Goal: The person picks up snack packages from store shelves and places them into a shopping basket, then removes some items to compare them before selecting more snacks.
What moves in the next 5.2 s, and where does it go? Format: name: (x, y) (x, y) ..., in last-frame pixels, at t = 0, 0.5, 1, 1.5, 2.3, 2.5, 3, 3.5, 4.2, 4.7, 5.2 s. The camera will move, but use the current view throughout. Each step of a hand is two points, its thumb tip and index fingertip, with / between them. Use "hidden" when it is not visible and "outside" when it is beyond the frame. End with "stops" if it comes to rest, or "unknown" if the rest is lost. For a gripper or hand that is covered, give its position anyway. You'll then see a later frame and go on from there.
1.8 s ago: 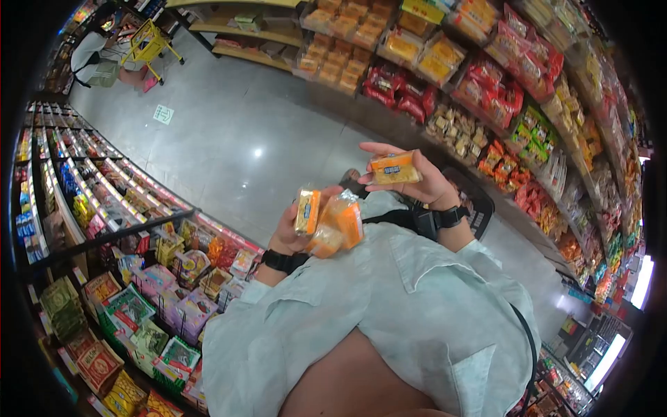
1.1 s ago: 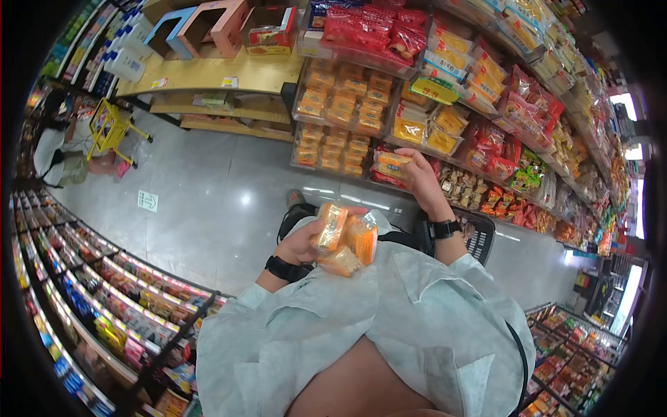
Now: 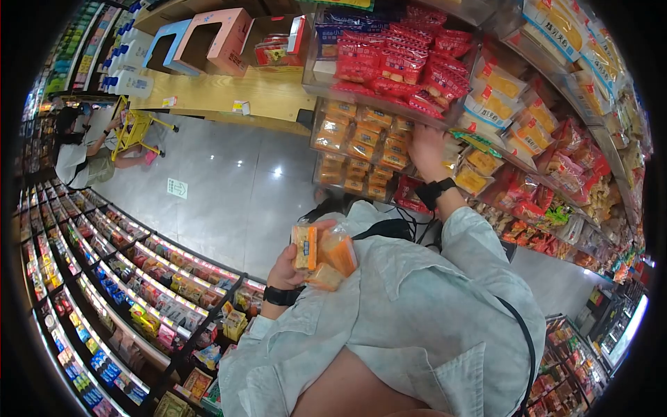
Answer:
orange wrapped cake: (325, 276) (314, 246) (298, 193) (349, 171) (371, 129) (365, 130) (372, 134) stops
orange wrapped cake: (341, 253) (320, 226) (251, 225) (238, 228) (255, 231) (255, 230) (263, 205) (333, 191) (391, 138) (389, 140) (369, 149)
orange wrapped cake: hidden hidden hidden (243, 205) (254, 207) (255, 204) (249, 196) (272, 200) (274, 192) stops
orange wrapped cake: (304, 247) (294, 215) (259, 191) (250, 196) (249, 215) (251, 208) (257, 190) (278, 190) (264, 193) (266, 192) (271, 192)
left hand: (290, 247)/(331, 224) (279, 211)/(323, 196) (247, 179)/(285, 174) (241, 183)/(278, 180) (233, 209)/(264, 190) (236, 201)/(266, 184) (256, 184)/(276, 170) (278, 185)/(300, 177) (263, 186)/(278, 172) (264, 184)/(281, 170) (258, 182)/(292, 163)
right hand: (408, 134)/(418, 115) (379, 171)/(379, 148) (286, 221)/(292, 191) (326, 187)/(331, 162) (345, 134)/(353, 131) (346, 135)/(351, 130) (286, 206)/(293, 180) (347, 199)/(359, 179) (376, 137)/(388, 134) (380, 141)/(383, 137) (298, 212)/(305, 180)

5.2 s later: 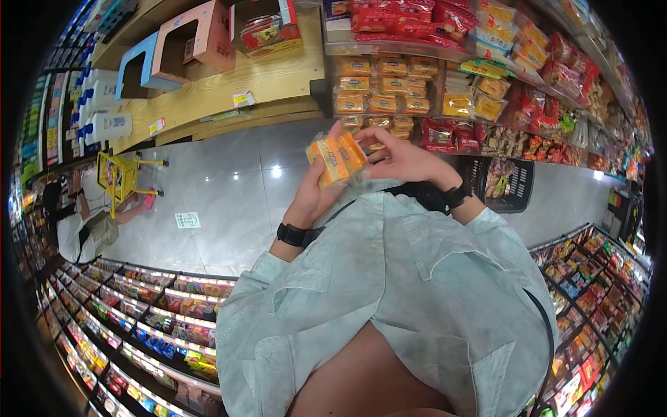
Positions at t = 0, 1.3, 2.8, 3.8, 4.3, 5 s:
orange wrapped cake: (351, 152) (417, 86) stops
orange wrapped cake: (329, 161) (318, 175) (323, 149) (361, 85) (351, 79) (355, 78)
left hand: (317, 151)/(338, 126) (313, 167)/(332, 145) (323, 148)/(327, 135) (336, 163)/(335, 146) (330, 169)/(331, 156) (303, 174)/(310, 176)
right hand: (365, 173)/(357, 140) (418, 95)/(423, 80) (372, 140)/(365, 122) (379, 98)/(375, 76) (367, 90)/(367, 71) (455, 179)/(457, 173)

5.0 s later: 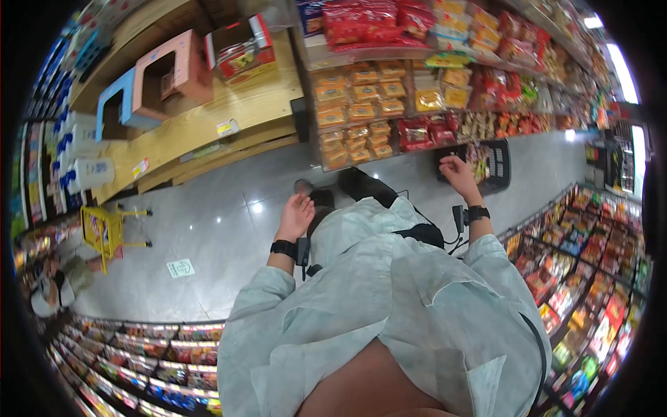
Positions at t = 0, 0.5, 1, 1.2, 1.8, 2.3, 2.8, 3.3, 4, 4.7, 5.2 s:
left hand: (296, 194)/(303, 195) (280, 227)/(280, 229) (378, 221)/(374, 222) (396, 216)/(391, 217) (468, 182)/(464, 183) (475, 166)/(472, 167) (489, 161)/(483, 159) (488, 161)/(477, 152) (480, 154)/(466, 142) (478, 155)/(470, 144) (486, 160)/(482, 150)
right hand: (441, 168)/(441, 162) (457, 236)/(455, 234) (457, 257)/(455, 257) (460, 268)/(458, 269) (494, 262)/(492, 262) (516, 199)/(514, 199) (504, 170)/(507, 167) stops

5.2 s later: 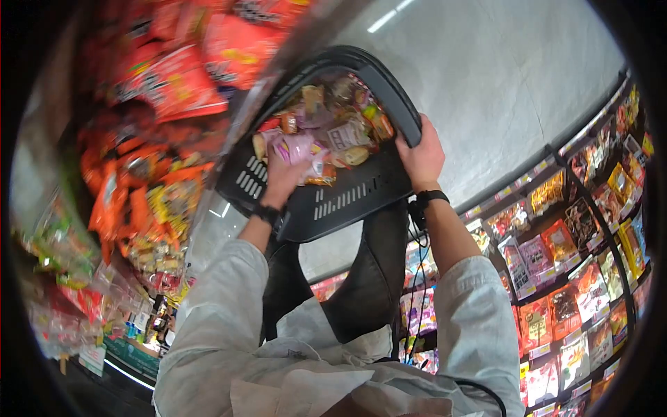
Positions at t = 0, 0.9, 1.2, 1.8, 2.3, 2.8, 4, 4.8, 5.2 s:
pink-purple snack packet: (298, 149) (210, 356) outside outside outside hidden hidden hidden hidden
pink-purple snack packet: (290, 150) (208, 339) (263, 409) outside outside hidden hidden hidden hidden
left hand: (307, 162)/(289, 136) (222, 368)/(200, 344) outside outside outside unknown
right hand: (402, 136)/(421, 114) (330, 393)/(341, 383) outside outside outside/(521, 414) unknown

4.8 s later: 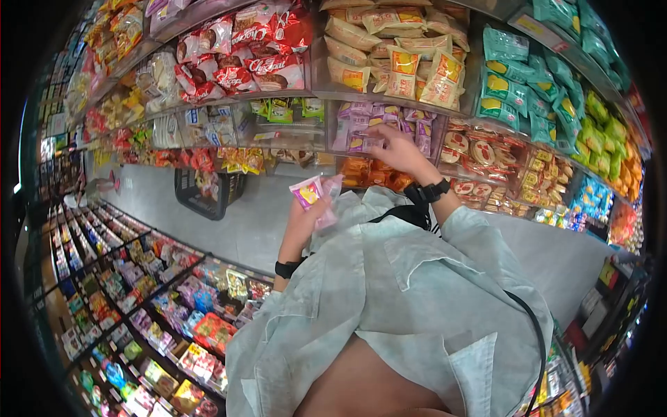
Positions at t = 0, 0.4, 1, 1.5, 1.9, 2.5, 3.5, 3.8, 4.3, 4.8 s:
pink-purple snack packet: (329, 195) (374, 163) (374, 123) (327, 130) (327, 130) hidden hidden hidden hidden hidden
pink-purple snack packet: (308, 194) (338, 165) (331, 156) (272, 175) (317, 177) (356, 123) (349, 116) stops
left hand: (328, 197)/(325, 180) (354, 166)/(356, 154) (343, 158)/(345, 152) (276, 178)/(282, 172) (305, 200)/(311, 160) (279, 196)/(277, 191) (293, 271)/(296, 268) (295, 272)/(298, 270) (308, 270)/(312, 267) (323, 271)/(324, 269)
right hand: (371, 151)/(367, 127) (381, 169)/(377, 145) (381, 134)/(396, 122) (340, 157)/(344, 145) (308, 186)/(318, 168) (358, 128)/(367, 119) (352, 141)/(366, 125) (358, 130)/(377, 132) (358, 110)/(374, 104) (366, 106)/(370, 102)

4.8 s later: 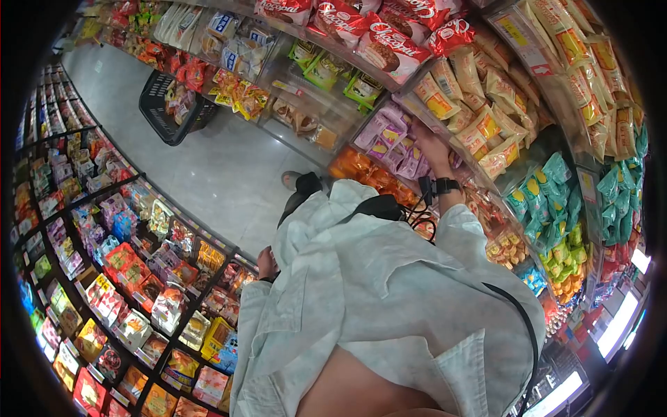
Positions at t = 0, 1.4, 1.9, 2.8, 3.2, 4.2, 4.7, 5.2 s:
left hand: (272, 249)/(272, 246) (231, 266)/(237, 264) (184, 245)/(190, 242) (118, 136)/(123, 139) (130, 156)/(127, 141) stops
right hand: (414, 125)/(416, 122) (198, 172)/(200, 163) (134, 149)/(137, 141) (138, 117)/(142, 114) (175, 125)/(185, 119) (171, 110)/(173, 96) (166, 115)/(168, 100) (168, 117)/(175, 106)

